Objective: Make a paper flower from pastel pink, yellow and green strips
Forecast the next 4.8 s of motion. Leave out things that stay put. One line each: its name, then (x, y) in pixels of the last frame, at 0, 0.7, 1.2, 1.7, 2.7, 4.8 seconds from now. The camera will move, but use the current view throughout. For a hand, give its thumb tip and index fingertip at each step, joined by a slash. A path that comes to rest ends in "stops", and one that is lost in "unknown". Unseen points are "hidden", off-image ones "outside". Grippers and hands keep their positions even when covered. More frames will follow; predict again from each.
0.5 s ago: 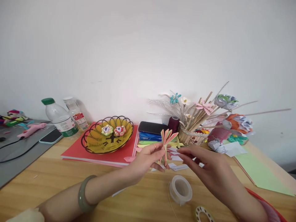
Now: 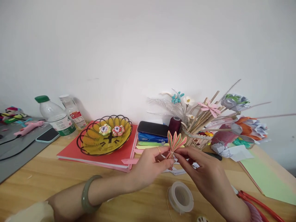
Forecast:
bundle of pastel paper strips: (173, 150) (171, 147) (171, 149) (170, 149) (150, 138) (162, 143)
left hand: (177, 160)/(180, 157) (173, 157)/(176, 149) (170, 154)/(168, 145) (164, 147)/(162, 140) (152, 134)/(156, 138) (165, 149)/(167, 150)
right hand: (178, 155)/(174, 156) (174, 153)/(172, 151) (180, 145)/(177, 141) (174, 152)/(173, 144) (184, 147)/(184, 154) unknown

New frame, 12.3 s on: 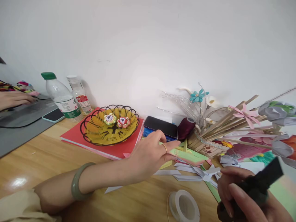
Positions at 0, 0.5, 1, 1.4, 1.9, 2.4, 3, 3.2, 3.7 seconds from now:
bundle of pastel paper strips: (172, 148) (186, 164) (183, 159) (184, 162) (183, 162) (184, 160) (181, 159) stops
dark green utility knife: hidden (222, 190) (216, 189) (206, 188) stops
left hand: (176, 155)/(179, 143) (190, 172)/(184, 142) (187, 161)/(192, 165) (188, 167)/(193, 172) (185, 167)/(176, 153) (184, 175)/(192, 153) (180, 172)/(190, 151) (181, 174)/(189, 148) (181, 175)/(187, 146)

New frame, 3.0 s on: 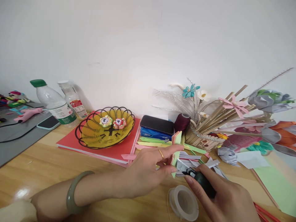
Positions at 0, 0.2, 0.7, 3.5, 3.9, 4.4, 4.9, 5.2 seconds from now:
bundle of pastel paper strips: (176, 155) (176, 155) (175, 156) (178, 168) (181, 176) (184, 181) (185, 189) (180, 178)
dark green utility knife: (202, 181) (201, 181) (201, 181) (227, 178) (210, 183) (218, 198) (230, 219) outside
left hand: (175, 168)/(184, 146) (176, 169)/(184, 143) (177, 170)/(182, 142) (179, 188)/(178, 142) (182, 194)/(179, 163) (175, 186)/(180, 168) (178, 199)/(173, 175) (173, 184)/(168, 163)
right hand: (189, 179)/(193, 171) (189, 179)/(192, 172) (188, 180)/(192, 173) (214, 175)/(220, 179) (205, 176)/(203, 166) (179, 182)/(176, 186) (192, 180)/(191, 187) (194, 188)/(194, 197)

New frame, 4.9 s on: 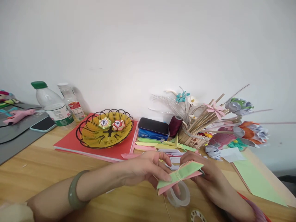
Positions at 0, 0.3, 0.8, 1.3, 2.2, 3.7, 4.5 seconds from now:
bundle of pastel paper strips: (179, 176) (175, 166) (178, 165) (145, 162) (108, 170) (162, 189) (158, 180)
dark green utility knife: (213, 201) (220, 214) stops
small green-topped stack of folded strips: hidden hidden hidden (171, 163) (117, 163) (102, 181) (102, 181)
left hand: (174, 182)/(170, 166) (171, 171)/(165, 156) (176, 175)/(171, 155) (146, 163)/(152, 166) (109, 163)/(117, 179) (157, 194)/(164, 188) (152, 189)/(156, 175)
right hand: (185, 169)/(184, 175) (186, 176)/(187, 185) (184, 161)/(181, 163) (174, 155)/(172, 150) (142, 179)/(142, 167) (173, 192)/(160, 173) (168, 195)/(173, 176)

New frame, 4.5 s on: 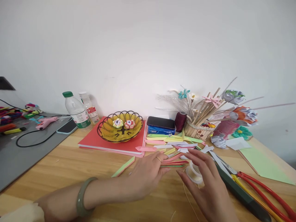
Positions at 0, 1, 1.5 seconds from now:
bundle of pastel paper strips: (172, 162) (163, 184) hidden
left hand: (168, 168)/(169, 160) (130, 163)/(139, 154) (125, 156)/(122, 159)
right hand: (181, 171)/(184, 155) (168, 182)/(174, 185) unknown

